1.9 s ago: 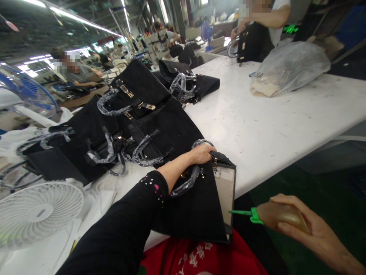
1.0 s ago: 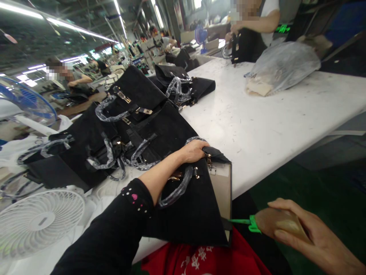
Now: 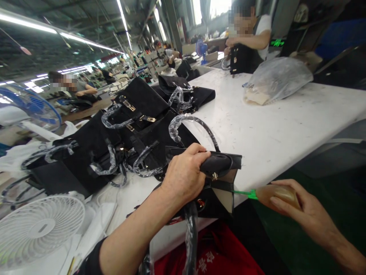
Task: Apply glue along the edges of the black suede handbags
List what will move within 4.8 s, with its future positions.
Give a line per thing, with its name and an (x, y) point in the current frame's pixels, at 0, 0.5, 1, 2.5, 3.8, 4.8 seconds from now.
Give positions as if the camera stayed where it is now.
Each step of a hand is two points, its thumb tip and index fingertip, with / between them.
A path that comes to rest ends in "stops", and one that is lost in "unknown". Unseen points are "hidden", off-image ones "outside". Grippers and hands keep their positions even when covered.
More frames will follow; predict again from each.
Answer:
black suede handbag with plastic-wrapped handles: (203, 189) (205, 189) (203, 189) (203, 203) (205, 220) (206, 222)
amber glue bottle with green nozzle: (273, 196) (270, 195) (270, 196) (275, 214) (275, 227) (280, 230)
left hand: (195, 170)/(213, 159) (195, 172)/(213, 160) (195, 171)/(211, 160) (194, 199)/(209, 182) (189, 229)/(206, 207) (191, 226)/(208, 206)
right hand: (270, 195)/(271, 186) (267, 191)/(267, 188) (271, 196)/(272, 190) (272, 212)/(270, 203) (273, 221)/(269, 220) (276, 222)/(272, 220)

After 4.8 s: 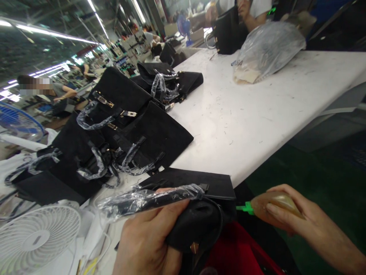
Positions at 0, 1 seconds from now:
amber glue bottle with green nozzle: (272, 208) (275, 217)
right hand: (268, 202)/(265, 199) (274, 215)/(266, 207)

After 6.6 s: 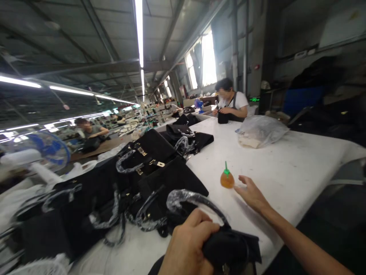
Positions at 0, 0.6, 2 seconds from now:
black suede handbag with plastic-wrapped handles: (222, 252) (216, 247) (208, 256)
left hand: (211, 250)/(226, 235) (215, 221)/(226, 209) (209, 223)/(200, 190)
right hand: (232, 185)/(235, 179) (261, 211)/(251, 199) (216, 225)/(203, 215)

